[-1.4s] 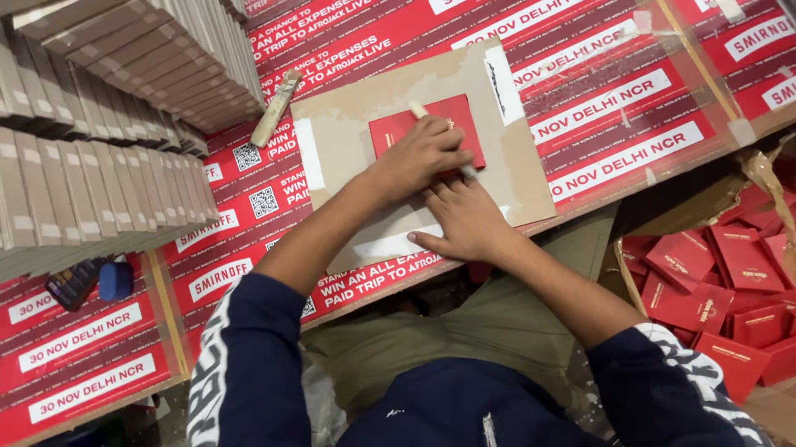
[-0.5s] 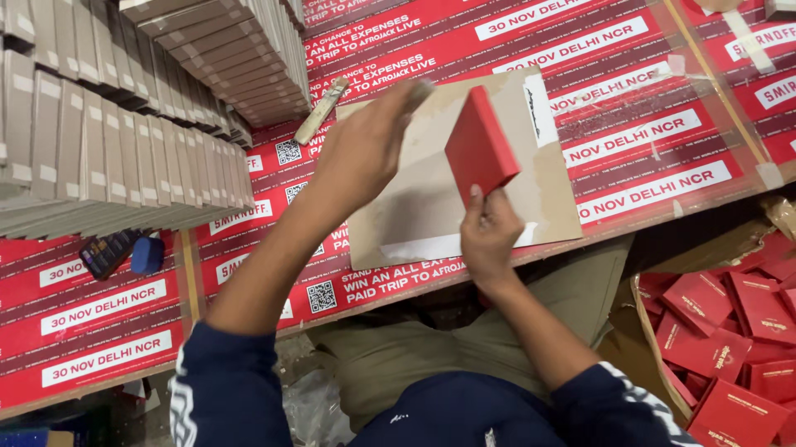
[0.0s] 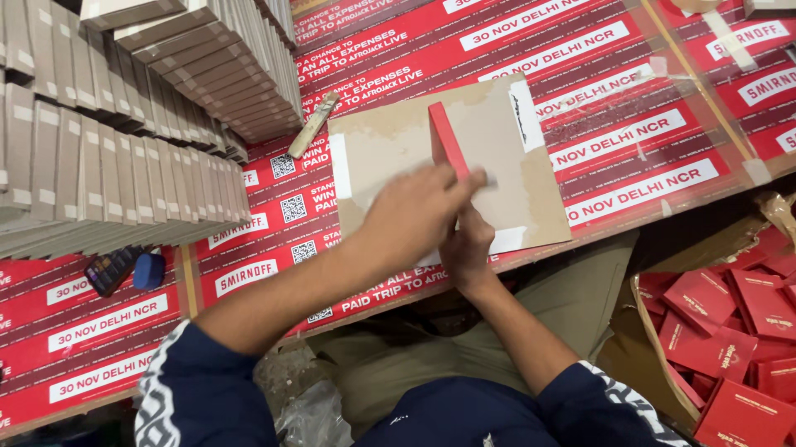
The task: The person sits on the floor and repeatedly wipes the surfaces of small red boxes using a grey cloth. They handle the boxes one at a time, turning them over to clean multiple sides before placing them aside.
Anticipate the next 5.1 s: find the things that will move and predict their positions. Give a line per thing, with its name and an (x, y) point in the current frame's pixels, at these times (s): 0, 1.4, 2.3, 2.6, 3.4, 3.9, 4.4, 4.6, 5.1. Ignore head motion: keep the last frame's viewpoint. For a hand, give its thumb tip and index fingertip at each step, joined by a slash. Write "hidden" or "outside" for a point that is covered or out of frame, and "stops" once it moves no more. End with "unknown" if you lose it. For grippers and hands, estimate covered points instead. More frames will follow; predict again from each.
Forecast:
red box with gold lettering: (448, 151) (429, 173) (432, 170) (456, 173) (448, 170) (443, 153) (464, 165) stops
flat grey rubbing tool: (463, 190) (456, 203) (476, 240) (427, 167) (422, 130) (458, 166) (433, 134) (437, 110) (442, 216)
left hand: (447, 209)/(478, 180) (444, 215)/(460, 186) (449, 271)/(493, 231) (417, 192)/(430, 146) (409, 166)/(430, 117) (458, 200)/(474, 141) (415, 147)/(434, 122) (455, 124)/(471, 108) (433, 215)/(452, 202)
right hand: (445, 206)/(448, 201) (442, 211)/(447, 193) (445, 199)/(463, 179) (456, 189)/(478, 166) (452, 191)/(473, 182) (440, 196)/(470, 171) (467, 224)/(491, 162) (465, 222)/(479, 179) (467, 222)/(506, 180)

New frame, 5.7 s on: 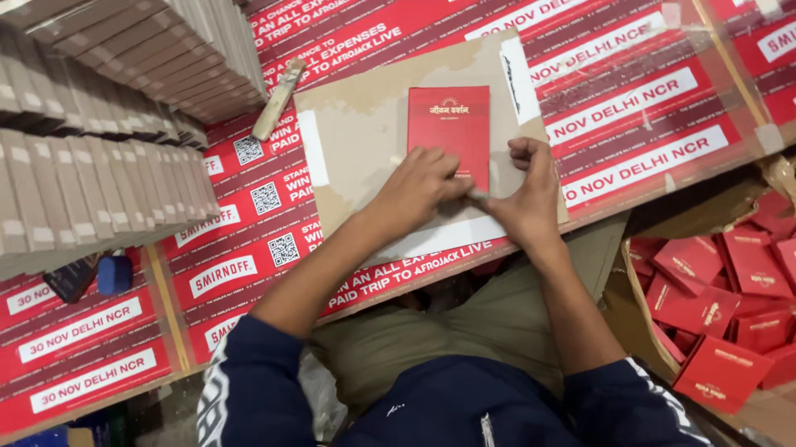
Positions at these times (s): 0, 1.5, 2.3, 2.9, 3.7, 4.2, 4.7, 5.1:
red box with gold lettering: (449, 138) (415, 159) (429, 144) outside hidden hidden hidden hidden
red box with gold lettering: hidden outside outside outside (510, 79) (448, 156) (446, 164) (455, 168)
flat grey rubbing tool: (463, 190) (386, 118) (340, 82) (350, 159) (344, 158) (420, 148) (436, 192) (400, 154)
left hand: (451, 198)/(465, 187) (363, 158)/(375, 106) (343, 93)/(348, 54) (357, 146)/(368, 140) (349, 142)/(356, 144) (401, 159)/(411, 136) (420, 207)/(434, 189) (389, 167)/(394, 154)
right hand: (464, 199)/(515, 146) (406, 169)/(432, 161) (436, 153)/(462, 134) (733, 266)/(753, 271) (543, 130)/(525, 26) (456, 207)/(446, 116) (469, 213)/(444, 123) (431, 199)/(488, 104)

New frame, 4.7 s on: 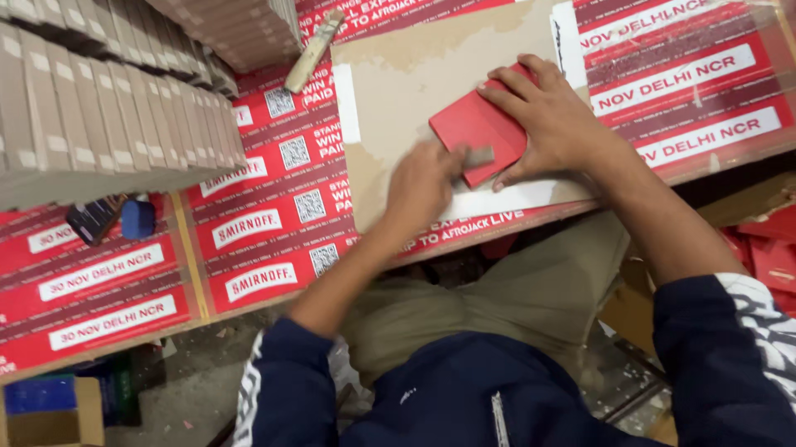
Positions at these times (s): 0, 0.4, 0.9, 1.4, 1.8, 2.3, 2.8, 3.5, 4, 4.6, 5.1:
red box with gold lettering: (488, 127) (495, 133) (502, 148) (507, 138) (509, 139) (485, 139) (483, 138) (501, 141) (508, 126) (505, 103) (500, 100)
flat grey rubbing tool: (468, 160) (434, 119) (478, 90) (474, 190) (435, 59) (448, 90) (427, 190) (424, 68) (393, 56) (468, 54) (451, 154)
left hand: (450, 175)/(466, 156) (422, 132)/(427, 118) (458, 105)/(474, 84) (440, 204)/(469, 182) (422, 68)/(430, 48) (434, 102)/(444, 88) (404, 201)/(427, 187) (411, 82)/(416, 62) (388, 64)/(382, 45) (453, 58)/(461, 48) (435, 167)/(447, 151)
right hand: (500, 184)/(484, 87) (461, 167)/(531, 71) (493, 205)/(509, 76) (507, 200)/(503, 82) (469, 153)/(545, 71) (478, 185)/(480, 86) (474, 184)/(478, 91) (498, 175)/(527, 57) (505, 140)/(491, 70) (511, 163)/(545, 50) (505, 155)/(543, 58)

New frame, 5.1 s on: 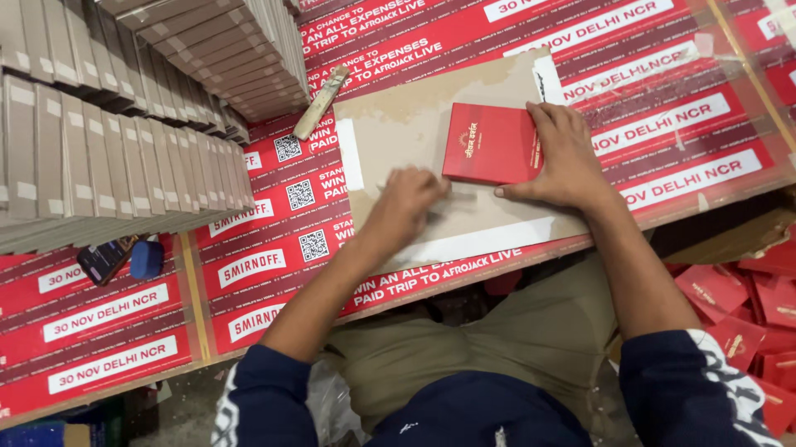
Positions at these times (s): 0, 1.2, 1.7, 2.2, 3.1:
red box with gold lettering: (495, 145) (498, 148) (518, 147) (511, 148) (511, 147)
flat grey rubbing tool: (450, 195) (486, 217) (443, 101) (483, 167) (488, 171)
left hand: (435, 207)/(446, 192) (461, 234)/(479, 214) (427, 118)/(438, 108) (474, 187)/(476, 171) (476, 185)/(480, 165)
right hand: (502, 196)/(534, 106) (498, 213)/(511, 160) (502, 227)/(510, 185) (508, 210)/(519, 140) (530, 150)/(518, 139)

